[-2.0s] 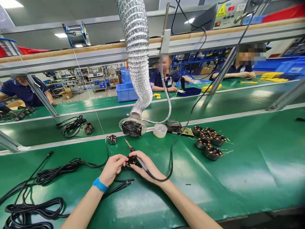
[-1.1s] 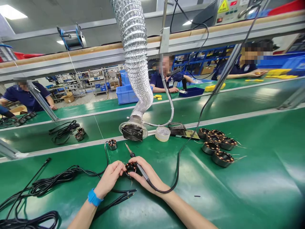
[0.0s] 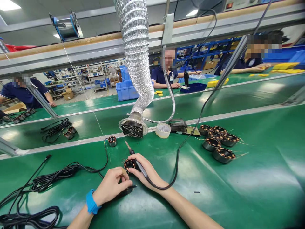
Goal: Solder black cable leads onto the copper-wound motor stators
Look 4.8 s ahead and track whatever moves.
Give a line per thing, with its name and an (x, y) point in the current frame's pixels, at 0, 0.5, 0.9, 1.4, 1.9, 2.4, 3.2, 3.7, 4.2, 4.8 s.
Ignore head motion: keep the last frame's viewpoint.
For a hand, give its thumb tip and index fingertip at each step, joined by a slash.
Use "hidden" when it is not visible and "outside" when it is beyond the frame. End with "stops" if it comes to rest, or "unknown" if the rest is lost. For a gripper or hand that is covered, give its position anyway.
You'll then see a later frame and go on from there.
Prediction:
soldering iron: (139, 164) (138, 163) (139, 164) (139, 163) (136, 157) (134, 160) (131, 161) (144, 160) (143, 164) (146, 161)
left hand: (131, 181)/(126, 183) (122, 156)/(123, 165) (127, 186)/(127, 186) (124, 176)/(123, 179) (122, 158)/(122, 162) (120, 156)/(119, 161) (121, 159)/(119, 166) unknown
right hand: (130, 168)/(128, 161) (129, 167)/(128, 160) (129, 167)/(127, 159) (130, 166)/(129, 157) (126, 158)/(125, 151) (125, 159)/(125, 155) (125, 160)/(120, 157) (134, 153)/(129, 153) (133, 158)/(128, 163) (137, 154)/(131, 159)

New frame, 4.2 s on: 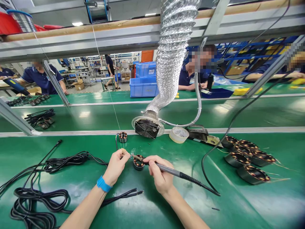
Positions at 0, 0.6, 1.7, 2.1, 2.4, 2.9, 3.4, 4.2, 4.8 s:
soldering iron: (161, 167) (165, 165) (164, 165) (156, 163) (145, 160) (142, 164) (155, 161) (165, 166) (169, 163)
right hand: (151, 159)/(143, 163) (155, 156)/(147, 160) (153, 157)/(146, 160) (147, 156)/(141, 156) (138, 157)/(133, 149) (137, 158)/(131, 150) (145, 154)/(142, 149) (153, 157)/(146, 162) (158, 153)/(151, 160)

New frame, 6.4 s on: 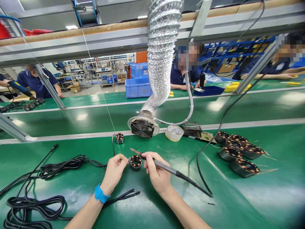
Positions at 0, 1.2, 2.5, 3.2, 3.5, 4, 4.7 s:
soldering iron: (158, 163) (139, 165) (162, 170) (163, 168) (166, 166) (166, 167) (139, 164)
right hand: (147, 155)/(141, 157) (135, 162)/(127, 154) (150, 159)/(144, 169) (150, 158)/(144, 167) (154, 157)/(147, 165) (154, 157)/(147, 164) (135, 166)/(129, 152)

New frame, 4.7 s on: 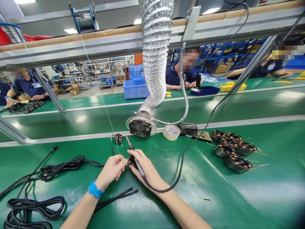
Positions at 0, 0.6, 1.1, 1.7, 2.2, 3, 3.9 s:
copper-wound motor stator: (132, 162) (135, 161) (134, 160) (134, 160) (133, 160) (131, 159) (125, 164)
bundled black cable: (61, 168) (62, 168) (63, 167) (63, 167) (62, 167) (60, 167) (52, 174)
left hand: (130, 158)/(125, 165) (133, 160)/(125, 165) (132, 156)/(127, 160) (132, 156)/(127, 159) (128, 154)/(120, 162) (129, 154)/(123, 163) (124, 153)/(125, 158)
right hand: (133, 165)/(128, 151) (135, 165)/(129, 152) (135, 165)/(129, 152) (134, 160)/(129, 150) (133, 160)/(129, 151) (132, 160)/(126, 153) (129, 160)/(127, 155)

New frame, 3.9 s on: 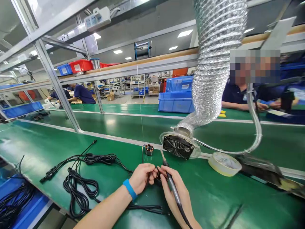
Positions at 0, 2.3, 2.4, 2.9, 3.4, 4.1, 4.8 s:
soldering iron: (172, 183) (192, 181) (189, 181) (190, 187) (188, 185) (262, 228) outside
copper-wound motor stator: (160, 177) (147, 126) stops
bundled black cable: (99, 159) (107, 150) (106, 154) (114, 127) (114, 120) stops
bundled black cable: (80, 190) (80, 190) (80, 190) (80, 190) (80, 190) (88, 185) (93, 181)
left hand: (157, 166)/(156, 171) (113, 153)/(110, 148) (106, 158)/(107, 153) (103, 130)/(107, 129) (132, 165)/(136, 168) (158, 206)/(153, 209) (168, 222)/(165, 228)
right hand: (163, 174)/(161, 168) (183, 179)/(182, 176) (182, 178)/(179, 172) (184, 178)/(180, 171) (182, 178)/(177, 171) (250, 213)/(227, 191) outside

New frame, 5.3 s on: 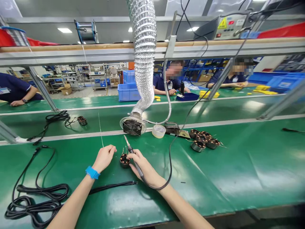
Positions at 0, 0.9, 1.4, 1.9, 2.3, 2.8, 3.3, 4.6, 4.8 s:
soldering iron: (135, 161) (131, 155) (130, 152) (130, 153) (131, 154) (134, 151) (131, 150) (132, 152) (127, 155)
copper-wound motor stator: (125, 160) (124, 156) (124, 155) (124, 155) (125, 154) (127, 153) (122, 157) (125, 156) (124, 158)
bundled black cable: (38, 200) (38, 200) (38, 200) (38, 200) (38, 200) (38, 200) (46, 193) (55, 188) (61, 185)
left hand: (116, 147)/(117, 154) (119, 151)/(117, 158) (118, 148)/(115, 154) (118, 145)/(117, 153) (115, 144)/(115, 150) (127, 174)/(124, 173) (120, 152)/(118, 158) (120, 153)/(118, 155) (123, 160)/(121, 162)
right hand: (132, 165)/(126, 160) (124, 159)/(124, 151) (125, 159)/(124, 152) (125, 159)/(124, 153) (125, 157)/(124, 151) (127, 156)/(127, 149) (122, 154)/(123, 147) (123, 156)/(123, 149) (119, 161)/(119, 153)

